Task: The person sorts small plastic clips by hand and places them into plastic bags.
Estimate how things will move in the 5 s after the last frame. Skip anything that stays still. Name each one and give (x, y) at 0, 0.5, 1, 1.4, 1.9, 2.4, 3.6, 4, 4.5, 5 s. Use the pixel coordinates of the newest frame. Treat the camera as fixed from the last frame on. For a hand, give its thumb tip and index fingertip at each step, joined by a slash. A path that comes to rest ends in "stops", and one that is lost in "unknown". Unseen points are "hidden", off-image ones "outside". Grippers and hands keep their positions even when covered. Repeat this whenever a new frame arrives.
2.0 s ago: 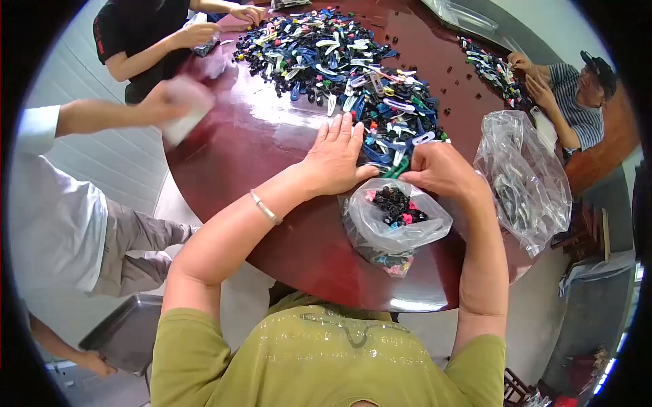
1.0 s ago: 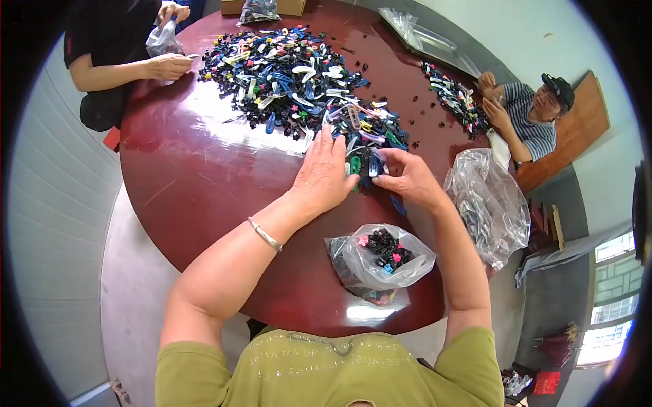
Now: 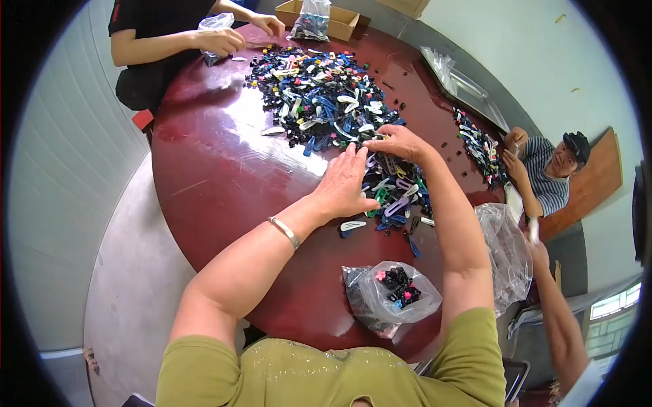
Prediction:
clear plastic bag of small claw clips: (390, 297) (390, 297) (390, 297) (390, 297) (390, 297) (390, 297) (411, 290) (416, 286) (402, 291) (399, 296)
small heap of mixed hair clips: (393, 186) (400, 190) (396, 198) (402, 198) (403, 201) (395, 204) (405, 193) stops
left hand: (373, 205)/(361, 148) (376, 197)/(371, 138) (368, 205)/(398, 177) (374, 216)/(396, 192) (377, 212)/(393, 200) (364, 191)/(370, 179) (402, 262)/(411, 252) (403, 266)/(414, 244) (424, 263)/(418, 264) (416, 245)/(425, 243)
right hand: (366, 146)/(378, 138) (383, 163)/(375, 152) (398, 200)/(407, 178) (430, 180)/(437, 176) (442, 190)/(439, 181) (426, 203)/(426, 194) (448, 283)/(449, 272) (459, 278)/(460, 265) (429, 278)/(433, 275) (402, 343)/(416, 334)

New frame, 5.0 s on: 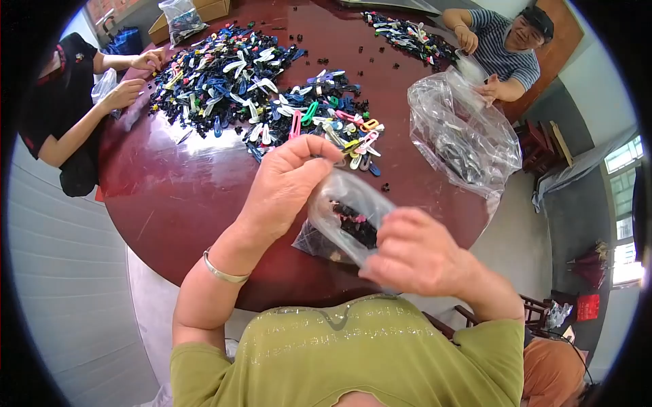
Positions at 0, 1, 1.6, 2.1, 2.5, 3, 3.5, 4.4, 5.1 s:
clear plastic bag of small claw clips: (346, 224) (356, 214) stops
left hand: (329, 163)/(338, 155) (326, 169)/(325, 179) (266, 137)/(262, 133) (269, 140)/(268, 135) (273, 141)/(273, 138) (268, 140)/(267, 135) (274, 157)/(273, 146) (282, 143)/(276, 139) (286, 142)/(283, 139)
right hand: (371, 275)/(379, 261) (361, 99)/(362, 95) (326, 117)/(324, 111) (310, 133)/(304, 118) (288, 145)/(279, 130) (313, 133)/(310, 122) (291, 149)/(288, 141) (317, 137)/(315, 129) (356, 152)/(343, 147)

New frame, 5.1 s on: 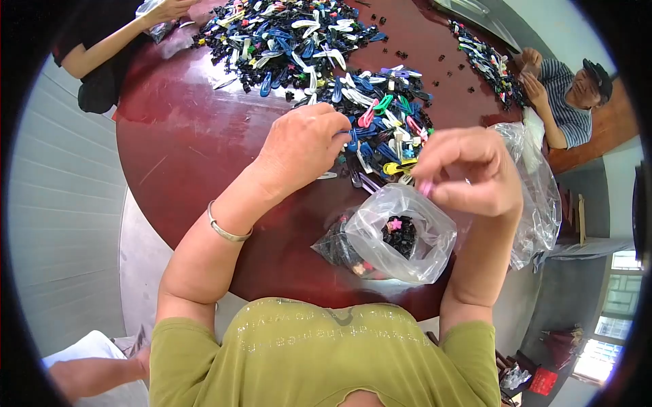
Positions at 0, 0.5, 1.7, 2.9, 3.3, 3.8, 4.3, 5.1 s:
small pink claw clip: (426, 188) (391, 240) stops
small black claw clip: hidden hidden hidden hidden (408, 163) (424, 205) hidden hidden
left hand: (346, 133)/(342, 128) (338, 172)/(337, 167) (345, 140)/(343, 132) (354, 143)/(355, 98) (348, 142)/(351, 103) (356, 160)/(365, 111) (354, 160)/(371, 120) (343, 162)/(376, 128)
right hand: (433, 191)/(423, 182) (377, 164)/(374, 152) (417, 159)/(416, 151) (422, 166)/(427, 157) (418, 162)/(423, 154) (436, 207)/(431, 192) (436, 140)/(441, 140) (399, 146)/(394, 132)

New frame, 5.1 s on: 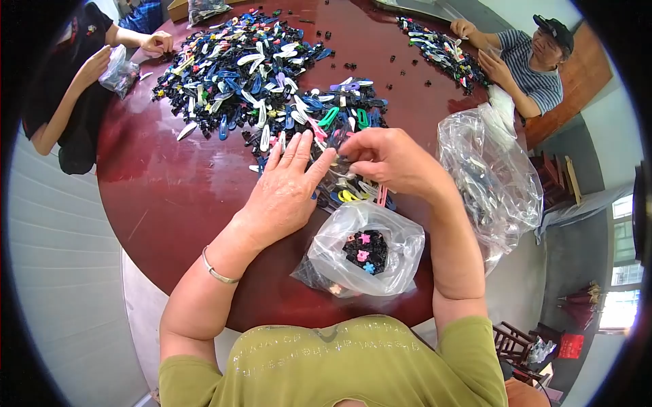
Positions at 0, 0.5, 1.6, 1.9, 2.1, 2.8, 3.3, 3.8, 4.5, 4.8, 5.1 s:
small green claw clip: hidden hidden hidden hidden hidden (385, 137) (364, 136) (357, 139) (374, 265) stops
large pink snap hair clip: (317, 129) (317, 129) (317, 129) (317, 129) (317, 129) (317, 129) (317, 129) (317, 129) (317, 129) (302, 130) (314, 134)
left hand: (304, 189)/(328, 149) (299, 187)/(316, 156) (298, 189)/(319, 159) (297, 189)/(319, 160) (302, 184)/(325, 153) (297, 186)/(315, 163) (284, 177)/(298, 153) (293, 182)/(307, 161) (301, 189)/(308, 175) (304, 189)/(307, 178) (291, 194)/(296, 180)
right hand: (354, 162)/(347, 149) (347, 131)/(347, 119) (391, 142)/(391, 140) (387, 144)/(385, 141) (385, 137)/(379, 130) (391, 138)/(394, 134) (371, 134)/(370, 130) (361, 136)/(353, 131) (320, 146)/(313, 136) (314, 151)/(311, 145) (327, 146)/(326, 139)

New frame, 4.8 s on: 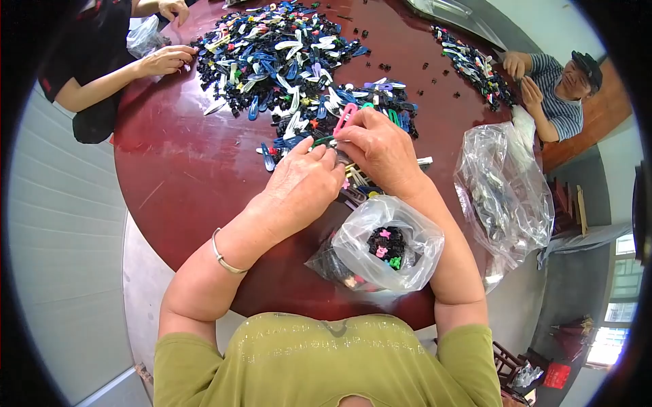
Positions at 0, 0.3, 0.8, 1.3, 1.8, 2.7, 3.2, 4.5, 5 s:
large pink snap hair clip: (345, 119) (355, 125) (357, 124) stops
left hand: (331, 179)/(335, 169) (317, 183)/(324, 169) (305, 158)/(302, 138) (308, 161)/(309, 147) (314, 155)/(317, 143) (340, 176)/(337, 161) (343, 177)/(342, 164) (282, 126)/(274, 132) (296, 131)/(297, 143)
right hand: (345, 144)/(343, 137) (358, 141)/(359, 134) (367, 143)/(359, 131) (338, 151)/(334, 140) (395, 201)/(391, 186) (365, 164)/(371, 160) (378, 167)/(375, 159) (306, 244)/(303, 232) (409, 259)/(402, 252)

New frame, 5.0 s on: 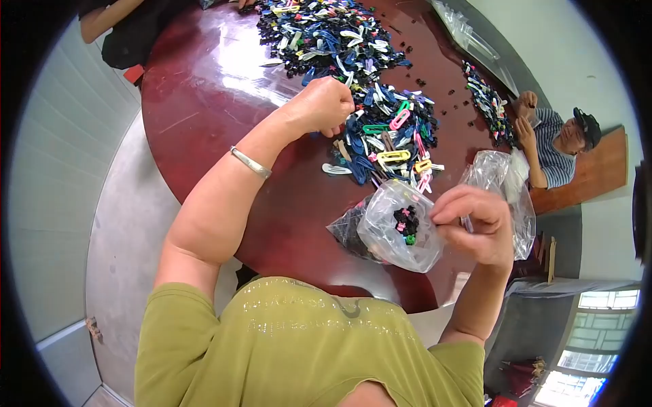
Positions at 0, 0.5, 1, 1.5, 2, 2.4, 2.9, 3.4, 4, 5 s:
left hand: (350, 107)/(346, 118) (337, 99)/(334, 102) (342, 108)/(343, 110) (356, 115)/(371, 118) (339, 107)/(345, 109) (345, 119)/(353, 121) (343, 116)/(352, 120) (351, 119)/(361, 123) (352, 115)/(363, 119) (350, 114)/(357, 117)
right hand: (438, 228)/(438, 219) (391, 147)/(388, 137) (378, 136)/(374, 125) (410, 164)/(408, 157) (360, 155)/(358, 140) (404, 157)/(402, 151) (355, 144)/(356, 136) (425, 207)/(426, 193) (357, 142)/(361, 133) (378, 156)/(376, 150)

